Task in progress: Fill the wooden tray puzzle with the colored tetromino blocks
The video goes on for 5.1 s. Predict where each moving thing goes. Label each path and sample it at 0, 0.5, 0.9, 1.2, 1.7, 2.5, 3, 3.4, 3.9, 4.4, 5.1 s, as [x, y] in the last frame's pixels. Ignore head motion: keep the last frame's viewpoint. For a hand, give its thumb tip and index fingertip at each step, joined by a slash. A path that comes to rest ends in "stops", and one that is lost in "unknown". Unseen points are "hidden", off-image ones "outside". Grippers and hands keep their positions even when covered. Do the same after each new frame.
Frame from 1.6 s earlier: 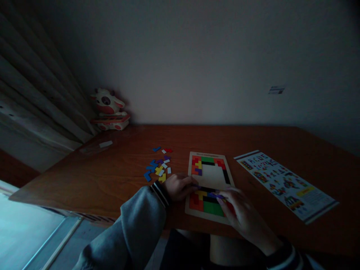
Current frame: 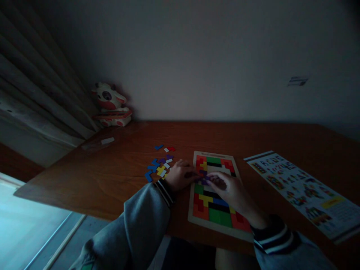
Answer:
black straight block: hidden hidden [178, 186] [178, 186] [175, 189] [212, 190] stops
left hand: [200, 178]/[198, 176] [199, 178]/[198, 172] [186, 168]/[187, 165] [162, 168]/[164, 165] [161, 172]/[164, 170] [164, 173]/[166, 171] [163, 173]/[166, 171] [158, 173]/[161, 168] [152, 180]/[154, 170] [148, 180]/[152, 168] [147, 178]/[151, 170]
right hand: [209, 182]/[207, 177] [204, 181]/[206, 177] [208, 178]/[207, 179] [203, 185]/[201, 183] [178, 191]/[177, 189] [212, 187]/[212, 189] [211, 187]/[214, 190] [207, 183]/[207, 183] [169, 190]/[164, 181] [158, 175]/[155, 171] [152, 177]/[148, 170]

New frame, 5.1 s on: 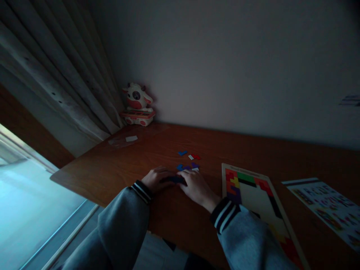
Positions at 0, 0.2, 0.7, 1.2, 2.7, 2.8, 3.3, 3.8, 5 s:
blue L-shaped block: [169, 174] [168, 172] [165, 168] [172, 169] [265, 207] [266, 210] [254, 194] [253, 195] [257, 202]
blue L-shaped block: [176, 179] [176, 179] [180, 182] [180, 187] [289, 212] [293, 210] [293, 209] [294, 223] [290, 225]
left hand: [174, 184]/[177, 176] [174, 186]/[176, 178] [171, 171]/[168, 168] [180, 170]/[177, 167] [265, 208]/[264, 205] [266, 211]/[267, 208] [255, 199]/[259, 194] [254, 198]/[258, 194] [256, 204]/[260, 202]
right hand: [179, 183]/[175, 175] [178, 185]/[175, 176] [182, 189]/[182, 188] [180, 193]/[180, 187] [294, 215]/[284, 210] [297, 213]/[287, 207] [297, 215]/[286, 203] [295, 235]/[282, 221] [294, 234]/[282, 226]

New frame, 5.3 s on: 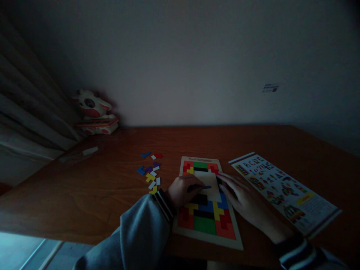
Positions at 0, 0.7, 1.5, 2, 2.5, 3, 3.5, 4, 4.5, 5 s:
blue L-shaped block: [205, 187] [209, 189] [205, 191] [207, 180] [206, 185] [215, 188] [216, 200] [212, 201] stops
blue puzzle block: [146, 155] [146, 155] [146, 155] [146, 155] [146, 155] [146, 155] [146, 155] [146, 155] [146, 155] [147, 164]
left hand: [201, 189]/[205, 187] [204, 190]/[206, 185] [202, 191]/[207, 190] [203, 194]/[206, 194] [206, 193]/[203, 183] [204, 193]/[208, 187] [209, 207]/[213, 205] [175, 183]/[179, 179] [143, 169]/[146, 159] [143, 169]/[147, 167]
right hand: [224, 188]/[215, 177] [216, 193]/[213, 191] [210, 191]/[209, 188] [209, 185]/[206, 180] [205, 176]/[201, 177] [220, 186]/[217, 185] [219, 194]/[214, 189] [224, 189]/[221, 186] [186, 181]/[185, 178] [156, 168]/[153, 160]

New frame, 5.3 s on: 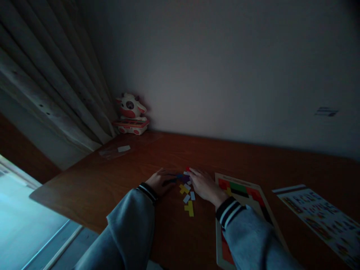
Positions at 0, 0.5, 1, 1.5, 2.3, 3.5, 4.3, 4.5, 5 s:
blue puzzle block: [170, 180] [167, 172] [164, 165] [164, 160] [165, 161] [257, 216] [256, 220] stops
blue puzzle block: [180, 177] [177, 177] [174, 178] hidden hidden [288, 226] [278, 267] outside outside
red puzzle block: [187, 170] [190, 172] [192, 175] [195, 178] stops
left hand: [175, 184]/[179, 179] [174, 180]/[178, 178] [163, 162]/[161, 159] [167, 161]/[163, 157] [167, 162]/[165, 159] [248, 215]/[249, 215] [247, 218]/[249, 217] stops
right hand: [192, 179]/[186, 173] [180, 179]/[179, 179] [176, 179]/[176, 179] [170, 181]/[170, 176] [175, 185]/[166, 179] [283, 234]/[271, 226] outside outside outside

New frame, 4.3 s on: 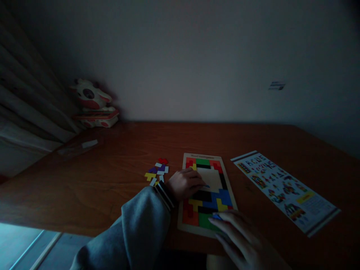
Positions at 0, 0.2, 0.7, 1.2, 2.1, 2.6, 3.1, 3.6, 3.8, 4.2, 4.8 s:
blue puzzle block: [206, 186] [206, 186] [206, 187] [206, 187] [205, 189] [204, 186] [204, 185] [201, 176] [203, 175] [202, 174] [202, 178]
blue puzzle block: [217, 218] [215, 226] [204, 229] [213, 224] [219, 183] [220, 189] [218, 193] [216, 157] [221, 158] stops
left hand: [202, 186]/[205, 185] [203, 186]/[205, 185] [202, 187]/[206, 186] [202, 187]/[205, 186] [203, 190]/[204, 189] [201, 186]/[203, 185] [202, 185]/[203, 185] [194, 174]/[201, 174] [196, 175]/[203, 174] [195, 173]/[202, 173] [203, 185]/[204, 180]
right hand: [221, 236]/[211, 222] [225, 246]/[211, 234] [213, 245]/[200, 233] [220, 245]/[210, 228] [215, 188]/[214, 176] [216, 195]/[215, 182] [214, 216]/[215, 194] [218, 162]/[217, 154] [222, 163]/[222, 156] [223, 162]/[223, 155] [222, 165]/[222, 158]

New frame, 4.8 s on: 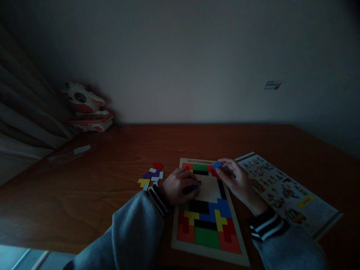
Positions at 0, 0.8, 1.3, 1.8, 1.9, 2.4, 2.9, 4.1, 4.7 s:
blue puzzle block: [197, 184] [197, 180] [202, 187] [202, 195] [203, 195] [198, 194] stops
blue puzzle block: [217, 165] [217, 168] [217, 169] [210, 176] [207, 181] [206, 194] [207, 196] stops
left hand: [199, 192]/[200, 186] [195, 186]/[202, 182] [195, 187]/[201, 184] [201, 200]/[202, 196] [201, 201]/[202, 197] [198, 203]/[201, 198] [197, 202]/[200, 200] [166, 179]/[172, 173] [137, 188]/[142, 183]
right hand: [218, 170]/[218, 162] [217, 171]/[214, 166] [217, 171]/[216, 167] [214, 176]/[212, 174] [211, 181]/[209, 180] [206, 190]/[207, 187] [207, 193]/[209, 192] [215, 177]/[213, 176] [219, 171]/[218, 169]

